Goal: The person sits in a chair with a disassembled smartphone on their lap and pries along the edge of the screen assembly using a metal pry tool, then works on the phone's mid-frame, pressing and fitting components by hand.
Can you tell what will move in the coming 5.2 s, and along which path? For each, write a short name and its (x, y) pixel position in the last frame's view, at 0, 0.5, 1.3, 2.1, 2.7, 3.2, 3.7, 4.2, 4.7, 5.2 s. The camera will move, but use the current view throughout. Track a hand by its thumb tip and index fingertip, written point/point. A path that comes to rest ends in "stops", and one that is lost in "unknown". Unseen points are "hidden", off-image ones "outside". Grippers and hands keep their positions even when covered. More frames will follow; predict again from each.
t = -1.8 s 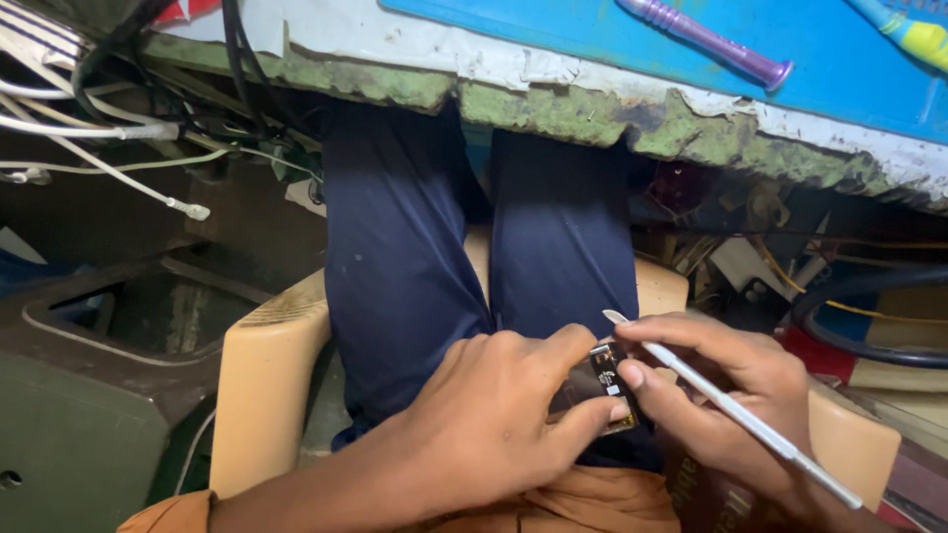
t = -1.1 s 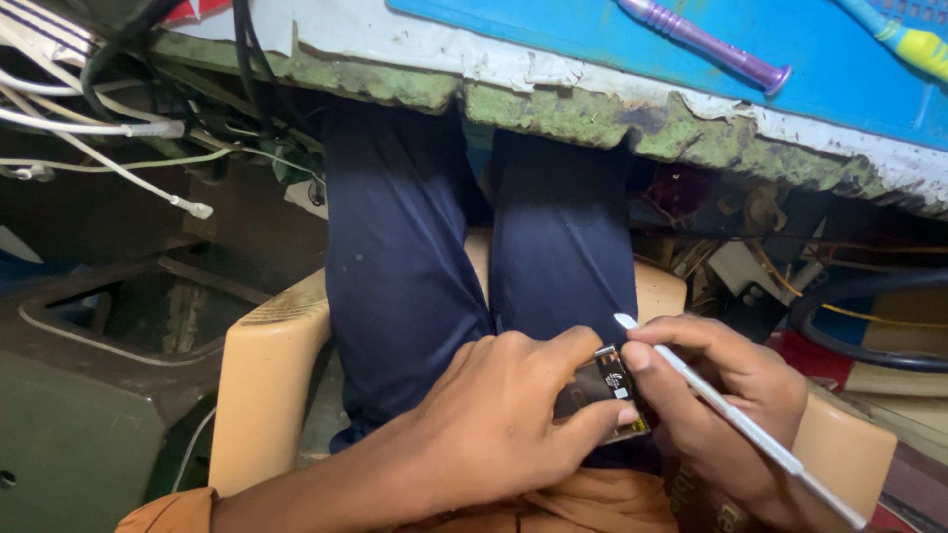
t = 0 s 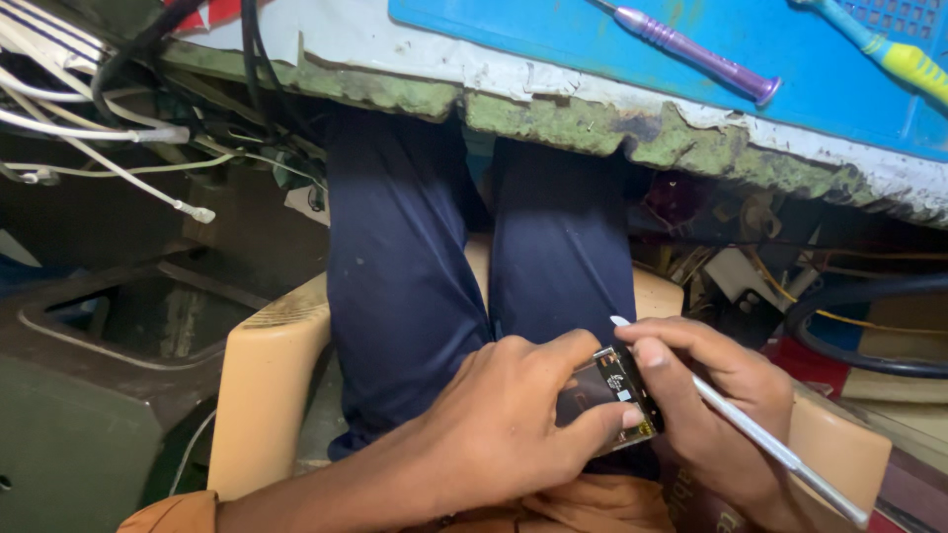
smartphone screen assembly: (590, 409) (588, 404) (588, 431) (551, 404) (560, 415) (543, 366) (544, 370) (551, 372) (557, 371) (565, 352)
silver metal pry tool: (741, 420) (717, 432) (752, 391) (735, 434) (731, 443) (709, 429) (714, 413) (714, 410) (721, 401) (737, 394)
left hand: (626, 417)/(584, 387) (614, 417)/(590, 374) (626, 440)/(581, 407) (596, 399)/(578, 381) (605, 403)/(573, 389) (550, 302)/(549, 300) (553, 306)/(554, 301) (561, 311)/(559, 308) (560, 314)/(569, 308) (552, 308)/(568, 286)
right hand: (641, 348)/(625, 329) (626, 350)/(618, 330) (634, 329)/(637, 317) (634, 399)/(613, 368) (626, 381)/(618, 385) (600, 391)/(592, 327) (619, 353)/(591, 347) (620, 327)/(592, 348) (640, 319)/(602, 339) (647, 307)/(608, 318)

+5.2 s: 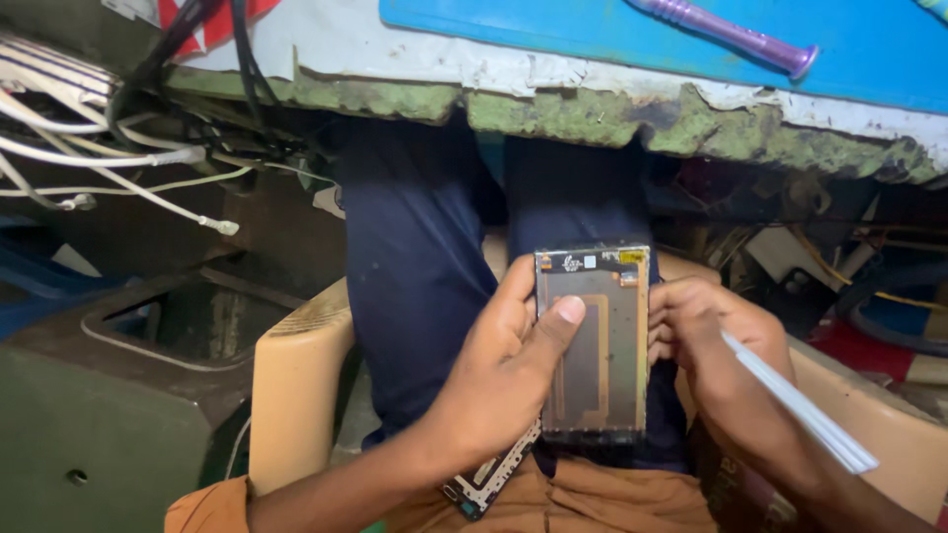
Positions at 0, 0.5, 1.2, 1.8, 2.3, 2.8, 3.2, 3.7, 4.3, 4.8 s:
smartphone screen assembly: (592, 346) (588, 327) (592, 327) (558, 269) (547, 275) (565, 301) (560, 279) (550, 278) (547, 276) (550, 290)
silver metal pry tool: (781, 388) (710, 384) (705, 392) (798, 379) (803, 396) (775, 421) (858, 420) (836, 436) outside outside
left hand: (576, 303)/(592, 280) (570, 296)/(583, 263) (571, 290)/(584, 261) (586, 315)/(591, 290) (585, 311)/(591, 284) (606, 336)/(614, 306) (592, 321)/(599, 308) (579, 321)/(589, 300) (584, 320)/(583, 289) (594, 331)/(602, 316)
right hand: (679, 297)/(638, 309) (613, 356)/(607, 295) (613, 355)/(615, 285) (681, 305)/(650, 280) (662, 316)/(643, 289) (699, 304)/(684, 310) (716, 303)/(665, 299) (699, 287)/(643, 293) outside (687, 332)/(666, 327)

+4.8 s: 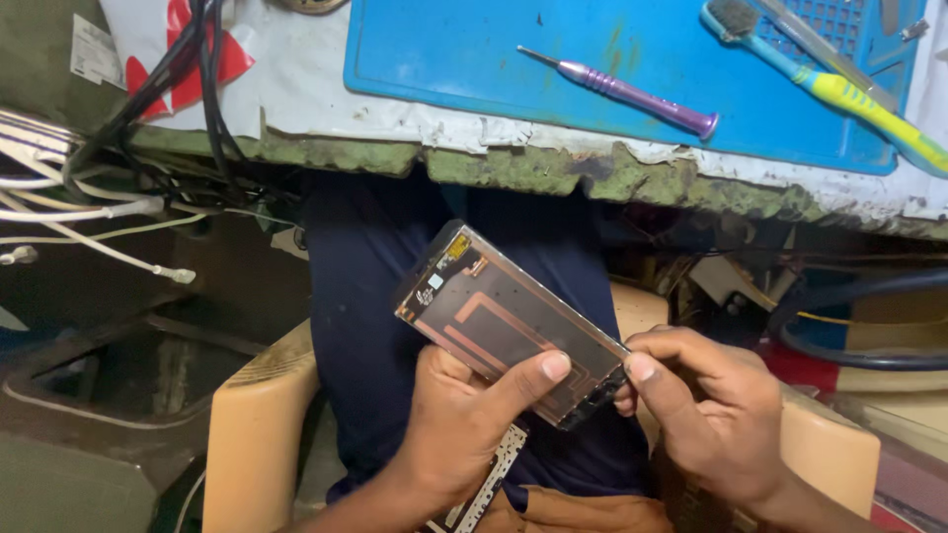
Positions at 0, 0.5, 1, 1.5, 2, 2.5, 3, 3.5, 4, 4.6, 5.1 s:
smartphone screen assembly: (512, 324) (521, 320) (520, 323) (512, 319) (525, 326) (502, 306) (522, 319) (521, 336) (508, 330) (518, 335) (517, 339)
left hand: (556, 362)/(562, 347) (557, 360)/(563, 339) (550, 368)/(556, 348) (545, 370)/(545, 346) (548, 370)/(558, 343) (533, 345)/(536, 326) (564, 339)/(572, 324) (572, 350)/(567, 323) (558, 337)/(555, 319) (566, 344)/(567, 327) (561, 343)/(560, 324)
right hand: (640, 357)/(622, 354) (635, 351)/(631, 396) (625, 391)/(617, 410) (627, 408)/(609, 421) (630, 379)/(623, 419) (630, 360)/(597, 349) (628, 343)/(610, 323) (631, 307)/(609, 334) (600, 337)/(581, 322) (624, 294)/(598, 326) (611, 340)/(593, 298)

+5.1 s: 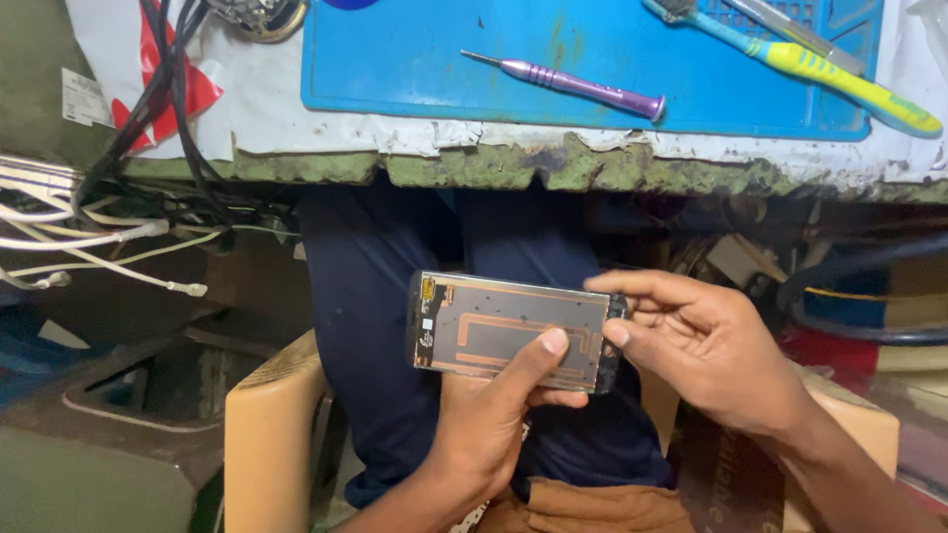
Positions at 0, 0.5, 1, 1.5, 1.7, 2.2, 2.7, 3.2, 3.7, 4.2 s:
right hand: (611, 329)/(592, 287) (624, 308)/(607, 320) (627, 306)/(602, 324) (619, 326)/(598, 312) (628, 314)/(615, 326) (622, 306)/(609, 306) (626, 309)/(611, 303) (639, 296)/(612, 298) (645, 274)/(609, 305) (631, 287)/(617, 307)

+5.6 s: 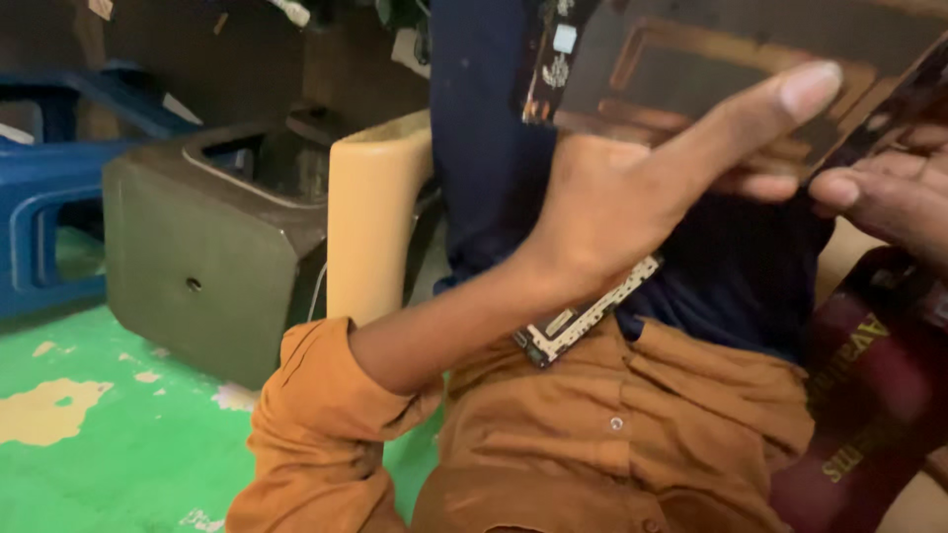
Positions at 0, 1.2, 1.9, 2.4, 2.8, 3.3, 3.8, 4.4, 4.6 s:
smartphone screen assembly: (726, 74) (732, 57) (725, 101) (722, 100) (729, 106) hidden hidden hidden hidden
phone mid-frame with Samsung battery: (585, 303) (585, 303) (585, 303) (585, 303) (585, 303) (579, 291) (587, 292) (721, 175) (727, 185)
left hand: (784, 113)/(803, 108) (745, 109)/(761, 100) (743, 136)/(764, 116) (724, 139)/(727, 112) (731, 165)/(731, 124) (593, 246)/(574, 160) (591, 295)/(559, 194) (697, 200)/(642, 89) (715, 222)/(651, 108)
right hand: (825, 201)/(819, 157) (811, 155)/(788, 164) (849, 116)/(849, 63) (788, 145)/(793, 83) (771, 160)/(761, 119) unknown

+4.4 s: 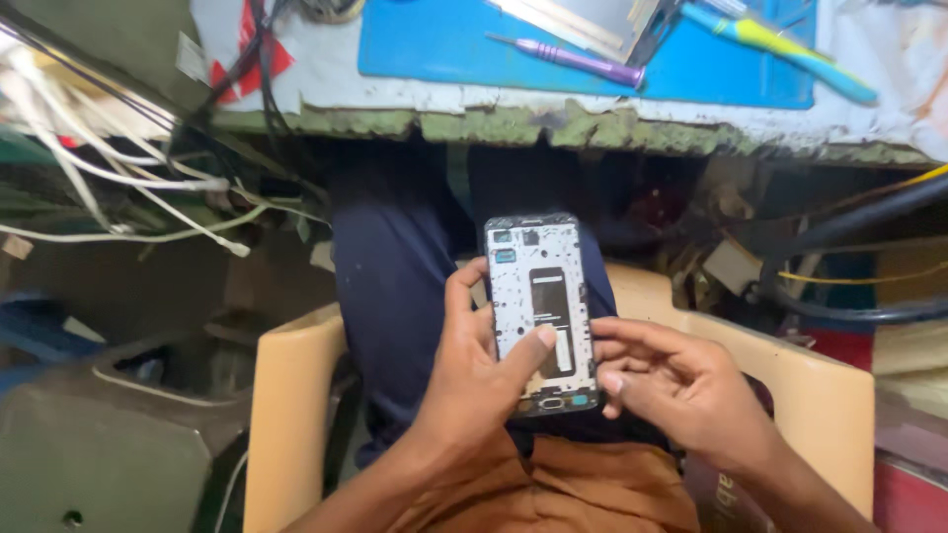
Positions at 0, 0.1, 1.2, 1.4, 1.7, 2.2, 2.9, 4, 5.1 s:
phone mid-frame with Samsung battery: (542, 314) (550, 323) (549, 325) (556, 332) (563, 336) (557, 330) (566, 333) (579, 351) (586, 368)
left hand: (547, 333)/(495, 267) (563, 347)/(504, 277) (566, 348)/(547, 296) (573, 357)/(556, 310) (581, 359)/(563, 315) (577, 354)/(561, 310) (583, 360)/(568, 309) (594, 377)/(582, 331) (598, 403)/(590, 341)
right hand: (614, 381)/(592, 337) (621, 391)/(601, 342) (625, 395)/(610, 361) (625, 390)/(615, 373) (635, 364)/(626, 373) (621, 377)/(614, 369) (642, 354)/(624, 331) (629, 349)/(623, 360) (638, 339)/(624, 377)

